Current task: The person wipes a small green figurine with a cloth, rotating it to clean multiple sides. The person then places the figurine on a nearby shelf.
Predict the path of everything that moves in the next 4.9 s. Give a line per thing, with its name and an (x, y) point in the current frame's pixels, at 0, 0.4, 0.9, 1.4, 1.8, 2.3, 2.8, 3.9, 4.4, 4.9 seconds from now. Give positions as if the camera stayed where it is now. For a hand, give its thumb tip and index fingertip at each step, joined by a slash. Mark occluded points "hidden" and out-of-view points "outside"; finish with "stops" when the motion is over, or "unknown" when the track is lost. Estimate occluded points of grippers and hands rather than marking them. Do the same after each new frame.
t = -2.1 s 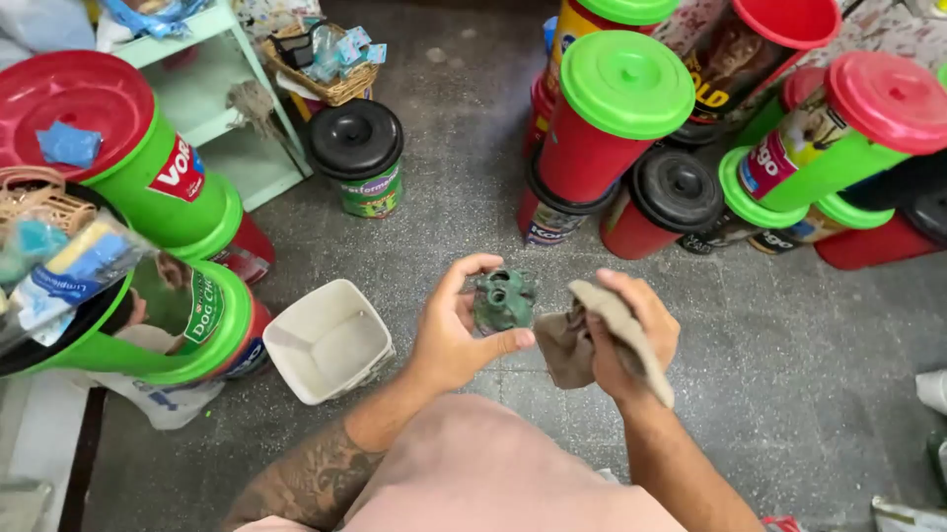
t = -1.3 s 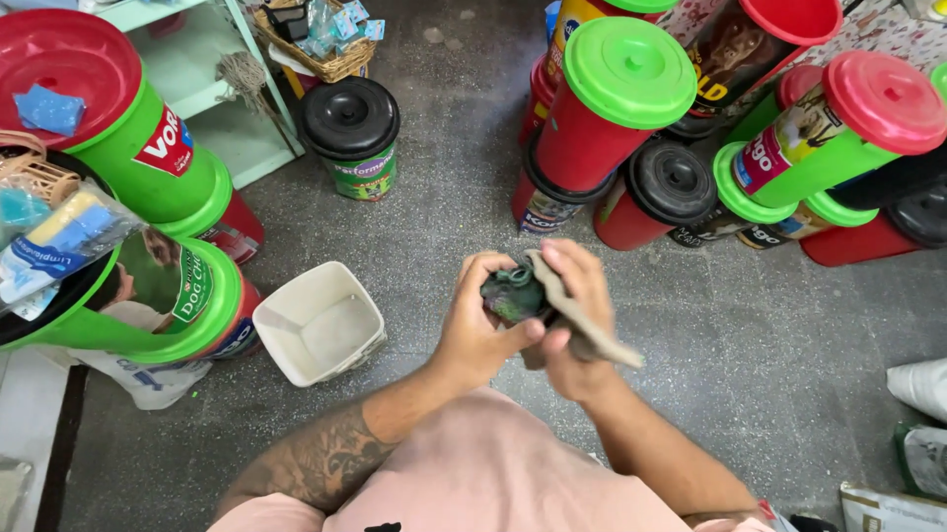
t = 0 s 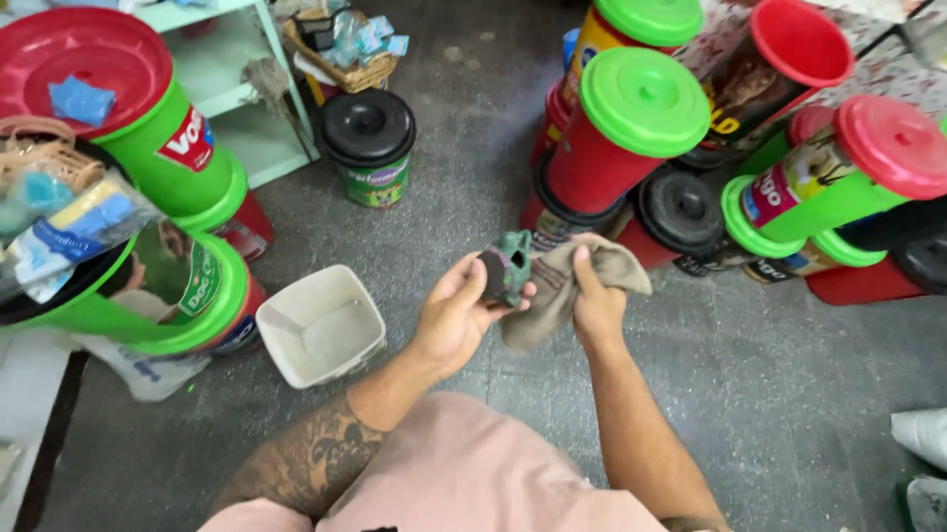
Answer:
small green figurine: (507, 269) (514, 277) (505, 267) (490, 268) (500, 271) (513, 298) (524, 300) (504, 304) (517, 325) (508, 322)
beige cloth: (565, 287) (563, 304) (516, 346) (537, 327) (549, 314) (545, 340) (560, 333) (556, 341) (528, 388) (562, 351)
left hand: (481, 262)/(506, 257) (500, 281)/(509, 266) (508, 294)/(491, 258) (490, 304)/(474, 262) (484, 289)/(487, 256) (529, 332)/(506, 271) (532, 331)/(517, 279) (526, 333)/(499, 292) (529, 341)/(524, 302) (524, 353)/(516, 296)
right hand: (574, 232)/(581, 238) (622, 280)/(557, 245) (473, 342)/(525, 267) (533, 295)/(504, 245) (549, 264)/(549, 248) (622, 298)/(514, 253) (648, 295)/(524, 261) (574, 319)/(543, 292) (532, 333)/(528, 307) (547, 315)/(540, 314)

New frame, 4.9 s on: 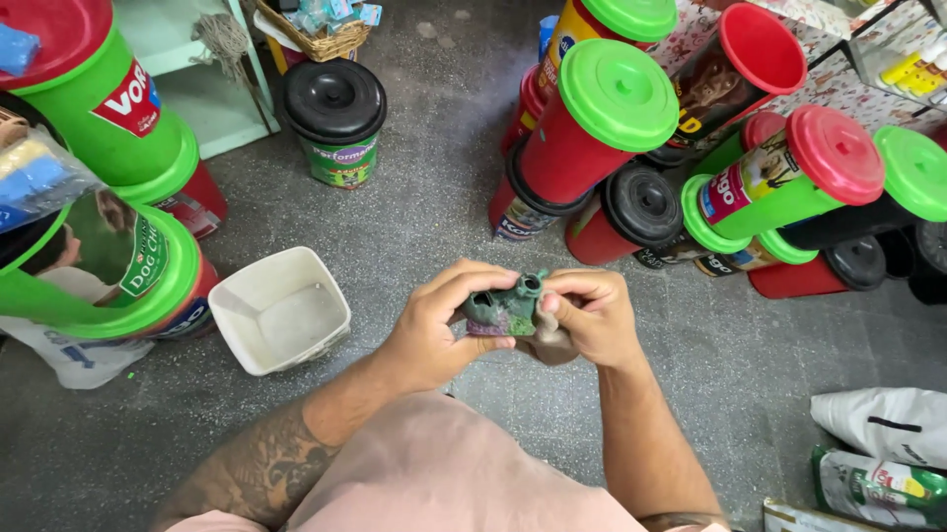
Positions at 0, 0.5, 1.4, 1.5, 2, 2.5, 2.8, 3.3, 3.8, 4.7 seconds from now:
small green figurine: (503, 307) (503, 309) (486, 286) (504, 298) (490, 276) (482, 264) (484, 272) (450, 270) (447, 282) (435, 267)
beige cloth: (550, 337) (528, 359) (517, 343) (532, 335) (519, 296) (513, 319) (554, 298) (474, 290) (471, 315) (462, 346)
left hand: (519, 339)/(512, 280) (517, 345)/(514, 283) (509, 328)/(497, 256) (528, 332)/(516, 270) (521, 312)/(499, 238) (492, 293)/(473, 227) (458, 255)/(490, 229) (427, 230)/(469, 233) (425, 239)/(474, 242) (409, 214)/(453, 238)
right hand: (537, 301)/(528, 300) (529, 311)/(531, 301) (553, 290)/(551, 287) (568, 287)/(561, 280) (491, 328)/(531, 270) (516, 309)/(531, 261) (575, 282)/(604, 231) (455, 310)/(471, 275) (460, 320)/(468, 287) (471, 343)/(456, 338)

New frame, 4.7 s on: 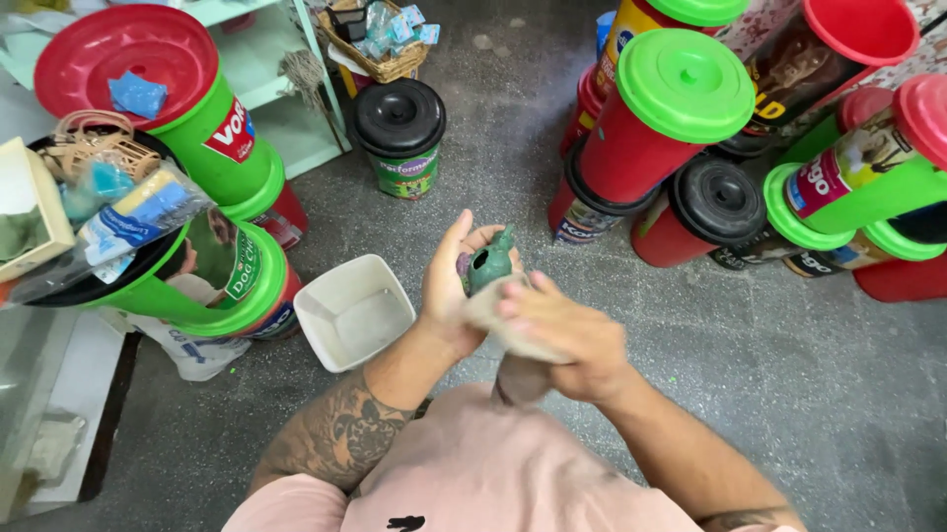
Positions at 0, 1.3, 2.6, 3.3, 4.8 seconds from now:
small green figurine: (488, 263) (484, 279) (505, 289) (506, 290) (501, 275)
beige cloth: (515, 337) (553, 334) (539, 336) (574, 348) (554, 332)
left hand: (464, 213)/(506, 235) (455, 232)/(494, 240) (461, 276)/(508, 263) (483, 330)/(495, 266) (487, 319)/(479, 249)
right hand: (524, 335)/(508, 328) (589, 309)/(569, 288) (534, 338)/(523, 316) (544, 340)/(554, 304) (539, 276)/(548, 263)

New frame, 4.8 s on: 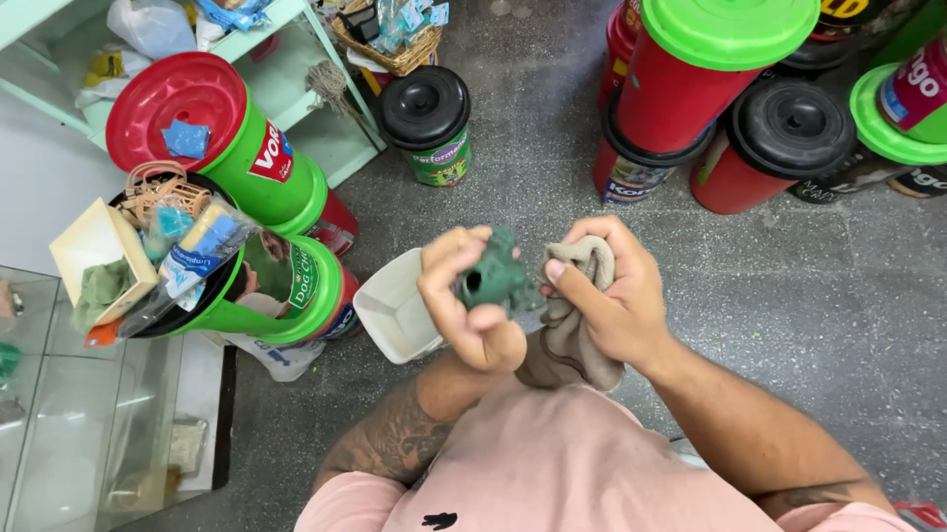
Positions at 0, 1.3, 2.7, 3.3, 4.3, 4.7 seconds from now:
small green figurine: (497, 276) (539, 259) (511, 262) (515, 277) (535, 299) (540, 313)
beige cloth: (574, 322) (592, 315) (588, 305) (581, 318) (584, 298) (612, 305)
left hand: (484, 327)/(475, 250) (542, 293)/(520, 241) (567, 278)/(506, 236) (569, 301)/(507, 275) (581, 324)/(523, 304) (596, 346)/(526, 321)
right hand: (551, 265)/(560, 250) (579, 275)/(596, 269) (573, 273)/(599, 258) (574, 268)/(554, 257) (560, 327)/(556, 278) (561, 309)/(567, 297)

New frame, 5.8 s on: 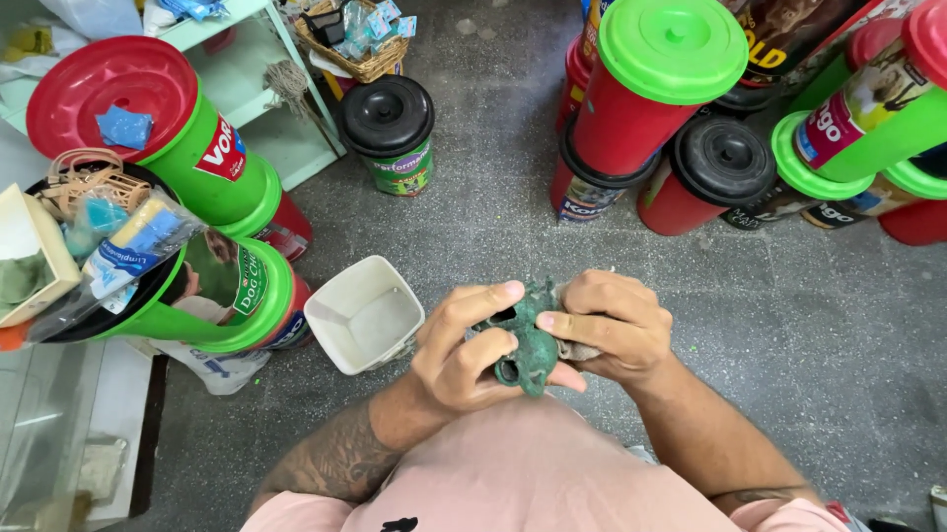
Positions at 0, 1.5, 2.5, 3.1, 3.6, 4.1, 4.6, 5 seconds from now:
small green figurine: (527, 340) (518, 345) (515, 335) (515, 315) (525, 306) (500, 293) (499, 318) (496, 318)
beige cloth: (577, 346) (589, 320) (584, 337) (588, 329) (595, 331) (581, 315) (601, 324) (582, 345)
left hand: (576, 371)/(508, 344) (568, 400)/(501, 339) (549, 357)/(536, 359) (542, 328)/(540, 348) (549, 334)/(561, 342) (517, 290)/(502, 296) (531, 356)/(484, 299) (527, 345)/(482, 301)
right hand: (540, 334)/(539, 327) (558, 332)/(575, 315) (553, 303)/(537, 289) (553, 283)/(547, 279) (557, 285)/(561, 294) (555, 271)/(551, 267) (569, 309)/(576, 297) (561, 336)/(564, 319)

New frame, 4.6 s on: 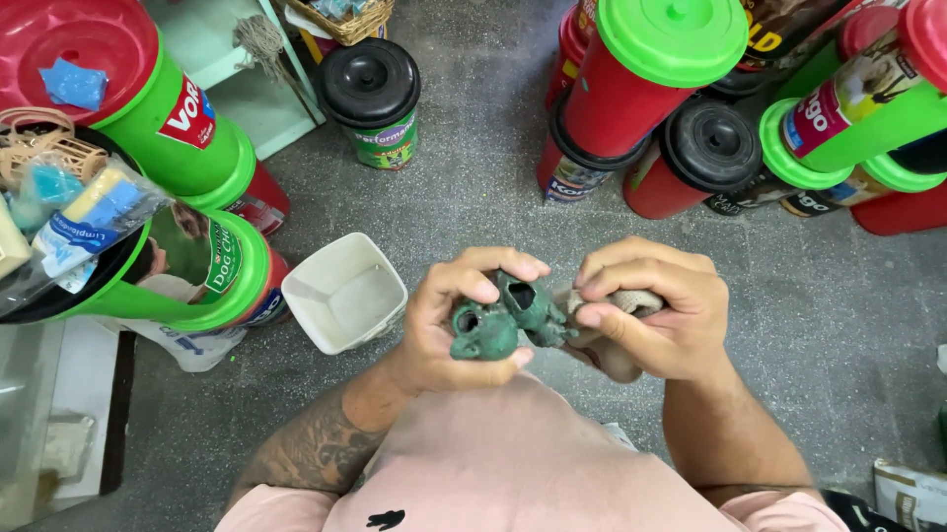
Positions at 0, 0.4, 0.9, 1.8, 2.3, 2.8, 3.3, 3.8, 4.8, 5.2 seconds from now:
small green figurine: (503, 318) (500, 317) (511, 317) (505, 315) (495, 297) (508, 305) (498, 288) (501, 303) (500, 297) (513, 299)
beige cloth: (610, 325) (590, 347) (597, 328) (601, 339) (560, 335) (590, 335) (576, 320) (579, 327) (579, 342) (575, 349)
left hand: (535, 358)/(489, 298) (532, 346)/(485, 299) (535, 355)/(518, 296) (555, 362)/(497, 267) (540, 317)/(482, 275) (561, 342)/(503, 266) (546, 313)/(483, 262) (548, 322)/(490, 296) (548, 337)/(477, 274) (550, 325)/(489, 279)
right hand: (576, 308)/(584, 295) (567, 337)/(572, 319) (569, 331)/(570, 318) (554, 351)/(567, 333) (543, 305)/(548, 288) (561, 334)/(563, 316) (547, 299)/(548, 285) (552, 305)/(543, 295) (578, 313)/(575, 288) (574, 292)/(564, 280)

